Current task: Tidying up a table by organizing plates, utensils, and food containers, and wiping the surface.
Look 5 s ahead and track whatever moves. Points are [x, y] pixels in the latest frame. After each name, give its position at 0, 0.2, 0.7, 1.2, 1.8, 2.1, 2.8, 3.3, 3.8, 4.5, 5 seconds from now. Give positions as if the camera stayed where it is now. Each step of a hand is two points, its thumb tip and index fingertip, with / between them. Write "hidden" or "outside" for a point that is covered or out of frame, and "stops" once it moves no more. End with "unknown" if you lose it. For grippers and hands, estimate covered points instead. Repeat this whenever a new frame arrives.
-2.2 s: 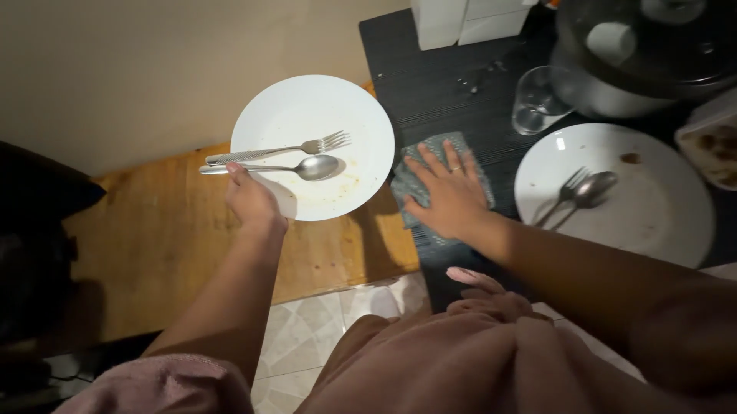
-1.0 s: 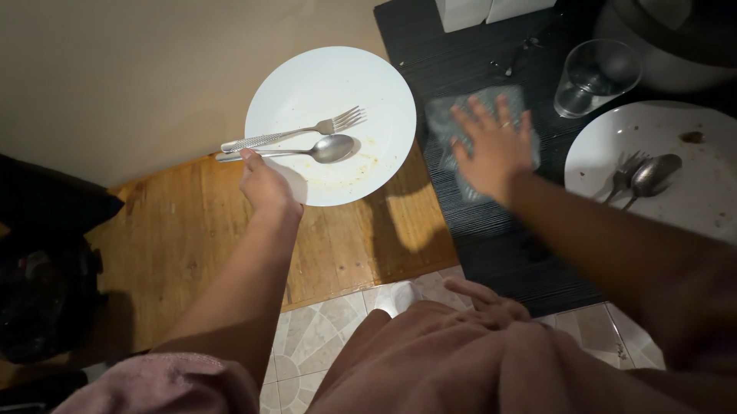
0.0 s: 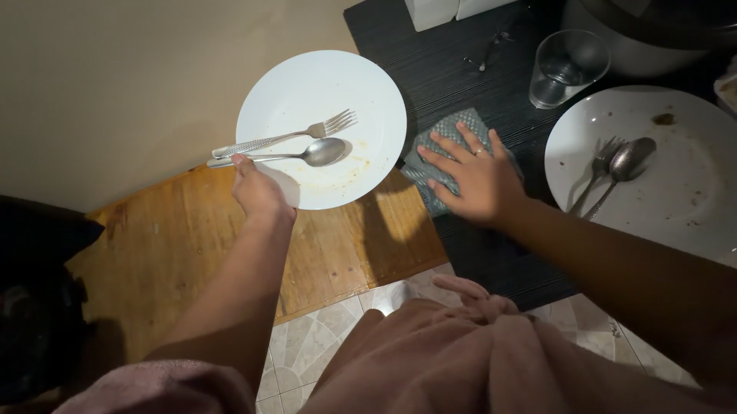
white plate with fork and spoon: [321, 129] [322, 127] [370, 122] [412, 143] [440, 153] [479, 142] stops
food-stained white plate with fork and spoon: [645, 173] [645, 173] [645, 173] [645, 173] [645, 173] [645, 173] [645, 173] [645, 173] [645, 173] [678, 191] [688, 195]
gray cleaning cloth: [458, 161] [474, 133] [473, 199] [578, 208] [716, 236] [688, 245] outside outside outside outside outside
left hand: [233, 156]/[254, 145] [236, 155]/[255, 144] [289, 143]/[306, 132] [332, 159]/[347, 149] [360, 175]/[369, 171] [382, 214]/[385, 213] [523, 247]/[512, 242] [522, 175]/[529, 167] [570, 164]/[570, 145] [587, 153]/[577, 134] [648, 190]/[611, 180]
right hand: [433, 179]/[425, 142] [440, 141]/[441, 105] [488, 219]/[459, 204] [595, 211]/[578, 192] [734, 228]/[714, 217] [709, 242]/[694, 230] outside outside outside outside outside

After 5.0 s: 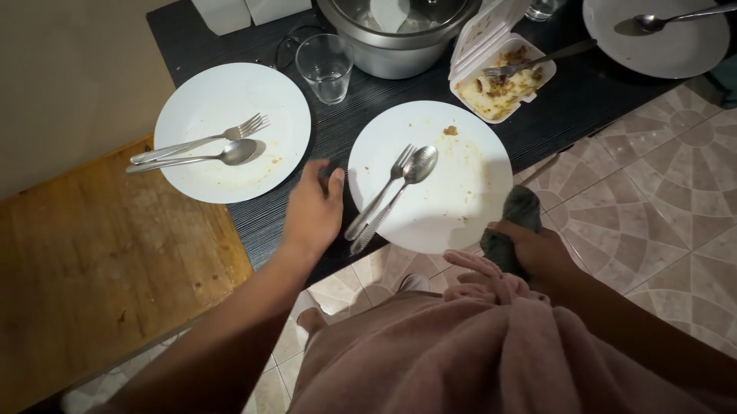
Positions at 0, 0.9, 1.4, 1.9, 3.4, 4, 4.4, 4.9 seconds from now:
food-stained white plate with fork and spoon: [431, 176] [306, 148] [222, 179] [280, 198] [410, 170] [438, 134] stops
gray cleaning cloth: [511, 230] [485, 155] [409, 146] [423, 143] [674, 89] [618, 104] [626, 97] [622, 94]
foam takeout container with leftovers and fork: [501, 71] [501, 71] [501, 71] [501, 71] [501, 71] [514, 55] [506, 60] [499, 59]
left hand: [340, 173]/[329, 168] [204, 212]/[207, 198] [100, 271]/[105, 256] [183, 280]/[185, 268] [375, 182]/[343, 178] [503, 94]/[479, 92] [501, 95]/[476, 74] [492, 65]/[473, 70]
right hand: [498, 222]/[496, 238] [474, 141]/[475, 134] [376, 166]/[367, 136] [406, 178]/[386, 142] [680, 81]/[675, 75] [594, 124]/[584, 93] [601, 121]/[587, 89] [607, 120]/[585, 94]

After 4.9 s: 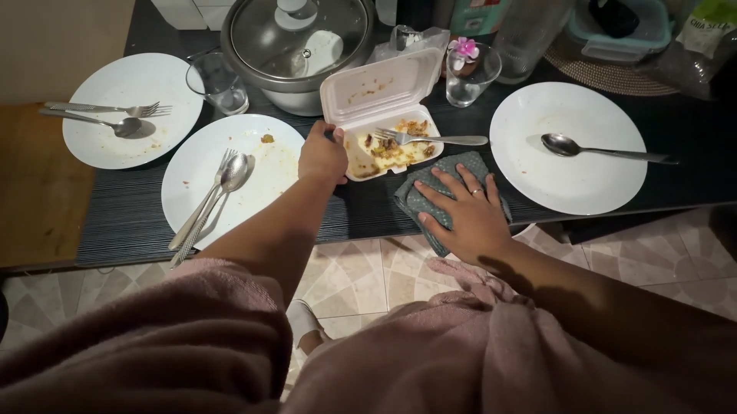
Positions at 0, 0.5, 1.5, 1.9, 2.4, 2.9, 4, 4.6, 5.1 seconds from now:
gray cleaning cloth: [449, 198] [452, 196] [405, 170] [405, 162] [404, 169] [420, 219] [677, 228] outside outside
foam takeout container with leftovers and fork: [383, 124] [388, 120] [264, 122] [163, 118] [149, 115] [297, 131] [380, 126] stops
left hand: [342, 130]/[335, 128] [341, 128]/[339, 132] [213, 163]/[233, 167] [109, 162]/[136, 163] [92, 157]/[117, 157] [249, 167]/[265, 169] [344, 151]/[313, 144] [551, 159]/[530, 174] [553, 153]/[536, 160]
right hand: [423, 219]/[418, 185] [425, 215]/[420, 183] [374, 195]/[379, 168] [376, 178]/[373, 148] [382, 188]/[371, 161] [418, 233]/[400, 217] [704, 218]/[700, 216] outside outside

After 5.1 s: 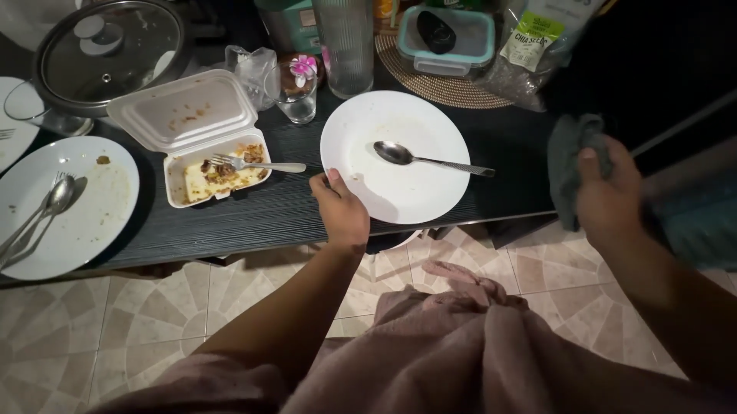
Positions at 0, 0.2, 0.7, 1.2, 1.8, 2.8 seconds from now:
gray cleaning cloth: [576, 167] [527, 167] [409, 195] [354, 182] [373, 190] [391, 193]
white plate with a single spoon: [395, 158] [396, 162] [259, 126] [147, 141] [151, 135] [208, 147]
left hand: [332, 171]/[335, 176] [326, 171]/[331, 179] [135, 175]/[163, 176] [3, 209]/[42, 202] [11, 201]/[48, 191] [92, 206]/[125, 203]
right hand: [587, 153]/[592, 139] [536, 153]/[542, 136] [407, 198]/[408, 169] [349, 181]/[337, 158] [366, 194]/[357, 169] [396, 205]/[382, 173]

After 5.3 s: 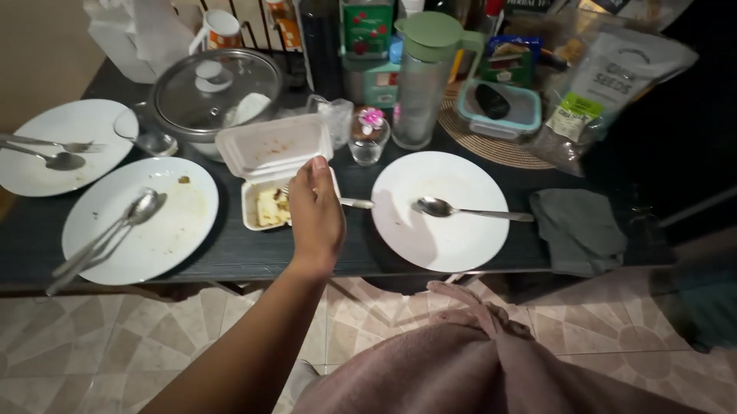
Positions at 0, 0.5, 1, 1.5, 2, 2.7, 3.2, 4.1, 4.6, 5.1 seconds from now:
gray cleaning cloth: [578, 230] [578, 230] [578, 230] [582, 207] [570, 213] [567, 212] [508, 232] [410, 192] [403, 207] [546, 219]
white plate with a single spoon: [440, 212] [440, 212] [440, 212] [440, 212] [439, 211] [447, 209] [418, 169] [176, 143] [234, 162] [423, 200]
left hand: [320, 159]/[320, 159] [212, 146]/[236, 147] [211, 160]/[248, 160] [321, 209]/[336, 233] [387, 225]/[380, 244] [392, 219]/[395, 227] [327, 192]/[334, 200] [49, 203]/[75, 199] [125, 211]/[143, 207] [348, 210]/[350, 213]

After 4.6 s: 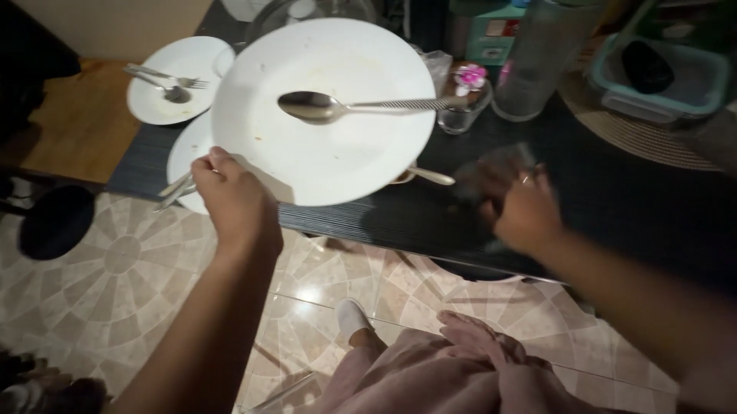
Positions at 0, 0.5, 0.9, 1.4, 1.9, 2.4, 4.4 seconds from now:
gray cleaning cloth: [501, 190] [704, 239] outside stops
white plate with a single spoon: [322, 112] [526, 185] [568, 194] [568, 196] [570, 189] stops
left hand: [215, 150]/[231, 147] [434, 183]/[434, 186] [487, 184]/[481, 188] [484, 178]/[479, 187] [497, 158]/[461, 170] [498, 86]/[502, 97] outside
right hand: [488, 209]/[471, 172] [669, 228]/[672, 197] outside outside outside outside unknown

